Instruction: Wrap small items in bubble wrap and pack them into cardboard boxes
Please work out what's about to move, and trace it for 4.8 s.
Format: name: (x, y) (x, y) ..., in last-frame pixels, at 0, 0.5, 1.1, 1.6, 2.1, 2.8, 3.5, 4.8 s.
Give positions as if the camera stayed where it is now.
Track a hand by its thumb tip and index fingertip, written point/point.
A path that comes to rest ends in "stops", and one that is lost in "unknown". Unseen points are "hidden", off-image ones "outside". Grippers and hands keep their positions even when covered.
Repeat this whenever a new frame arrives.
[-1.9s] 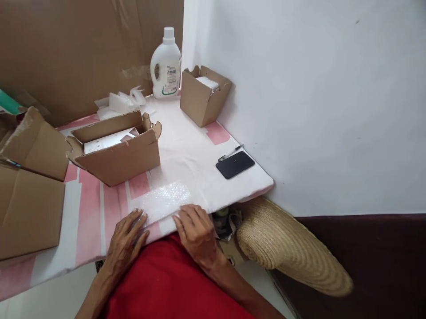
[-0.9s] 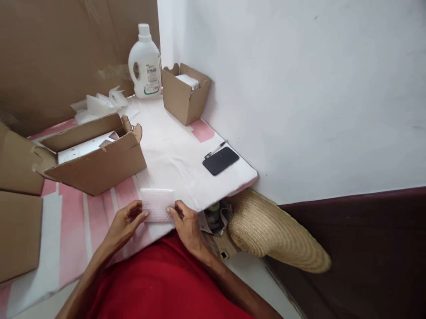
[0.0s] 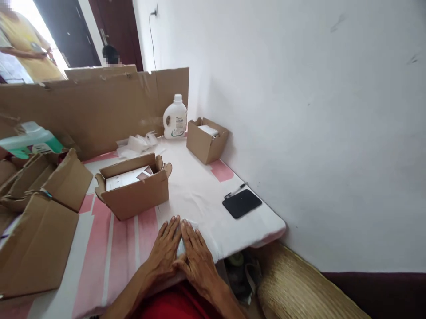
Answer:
bubble wrap sheet: (181, 239) (184, 239) (121, 163) (131, 178) (133, 176) (148, 173) (244, 145) (237, 145)
cardboard box with white carton: (134, 189) (134, 189) (134, 189) (134, 189) (134, 189) (146, 188) (238, 158) (231, 159)
left hand: (184, 253)/(184, 225) (174, 251)/(183, 248) (102, 164)/(113, 154) (127, 184)/(134, 183) (95, 197)/(93, 188) (135, 198)/(125, 187) (214, 158)/(217, 146) (212, 142)/(218, 131)
right hand: (174, 259)/(181, 227) (195, 268)/(184, 244) (134, 164)/(132, 167) (132, 181)/(134, 181) (170, 168)/(165, 164) (165, 196)/(173, 177) (247, 174)/(262, 168) (233, 179)/(239, 175)

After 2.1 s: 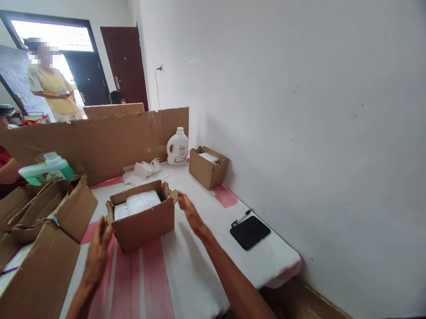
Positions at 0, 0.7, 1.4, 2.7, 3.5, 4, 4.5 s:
bubble wrap sheet: (143, 202) (158, 199) (244, 174) (238, 173) (234, 174) stops
cardboard box with white carton: (142, 219) (156, 214) (241, 185) (234, 186) (230, 185) stops
left hand: (107, 223)/(104, 213) (145, 225)/(134, 213) (218, 184)/(220, 173) (215, 168)/(219, 158) (218, 163)/(217, 158) (142, 242)/(140, 224) (28, 299)/(5, 278)
right hand: (178, 195)/(173, 190) (175, 223)/(181, 203) (251, 201)/(265, 195) (238, 206)/(244, 202) (235, 205)/(240, 204) (172, 222)/(175, 212) (74, 205)/(68, 207)

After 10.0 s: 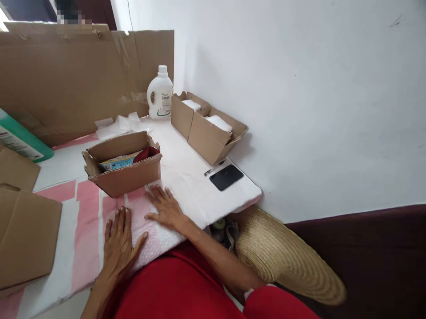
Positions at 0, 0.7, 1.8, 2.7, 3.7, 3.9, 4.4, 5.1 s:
bubble wrap sheet: (146, 226) (150, 238) (145, 226) (146, 222) (150, 219) (150, 220) (160, 228) (172, 253)
left hand: (142, 232)/(127, 210) (109, 272)/(126, 247) (116, 253)/(113, 258) (132, 246)/(130, 230) (153, 246)/(155, 228) (154, 245)/(155, 226) (133, 261)/(147, 252) (154, 250)/(165, 244)
right hand: (144, 217)/(147, 193) (191, 235)/(173, 218) (180, 213)/(183, 220) (179, 209)/(181, 214) (166, 235)/(162, 223) (161, 234)/(159, 232) (176, 230)/(168, 226) (182, 245)/(174, 238)

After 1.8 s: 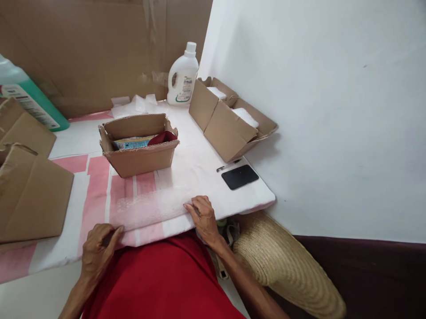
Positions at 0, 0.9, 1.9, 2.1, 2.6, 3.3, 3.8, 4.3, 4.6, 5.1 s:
bubble wrap sheet: (150, 209) (152, 206) (156, 204) (156, 204) (166, 214) (175, 240) (171, 213) (177, 215) stops
left hand: (121, 230)/(117, 233) (137, 225)/(136, 211) (156, 229)/(160, 213) (157, 229)/(160, 211) (137, 240)/(151, 234) (158, 234)/(169, 230) (165, 224)/(161, 227) (166, 225)/(163, 231) (164, 223)/(161, 220) (164, 233)/(174, 225)
right hand: (187, 203)/(189, 210) (186, 199)/(188, 204) (171, 222)/(168, 210) (165, 220)/(163, 217) (181, 219)/(174, 214) (185, 234)/(179, 226) (187, 228)/(187, 223) (192, 229)/(188, 229) (189, 226)/(187, 225) (180, 243)/(182, 219)

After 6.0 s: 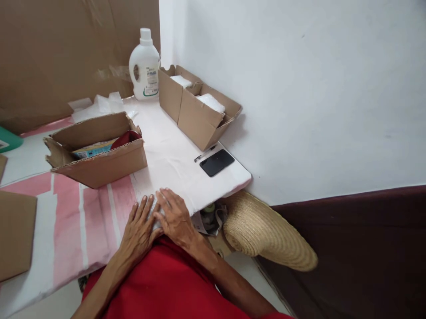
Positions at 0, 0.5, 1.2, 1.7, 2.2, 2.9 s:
cardboard box with snack packets: (99, 152) (99, 152) (99, 152) (99, 152) (114, 153) (106, 150)
bubble wrap sheet: (156, 211) (152, 208) (84, 131) (86, 139) (114, 143) (115, 141)
left hand: (160, 226)/(160, 205) (141, 215)/(155, 205) (80, 145)/(90, 139) (46, 137)/(55, 130) (94, 172)/(94, 166) (78, 169)/(87, 165)
right hand: (156, 212)/(157, 193) (161, 213)/(154, 208) (107, 139)/(108, 144) (114, 106)/(113, 108) (150, 158)/(149, 144) (140, 172)/(149, 148)

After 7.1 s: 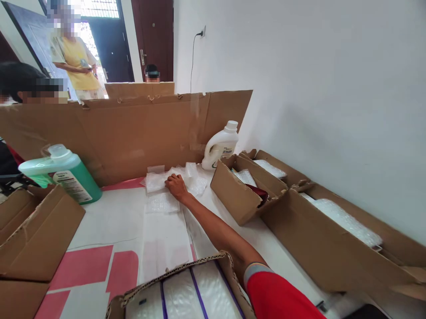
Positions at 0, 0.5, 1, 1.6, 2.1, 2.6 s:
bubble wrap sheet: (166, 182) (180, 182) hidden hidden hidden outside
right hand: (167, 185)/(167, 187) (184, 163)/(185, 171) unknown

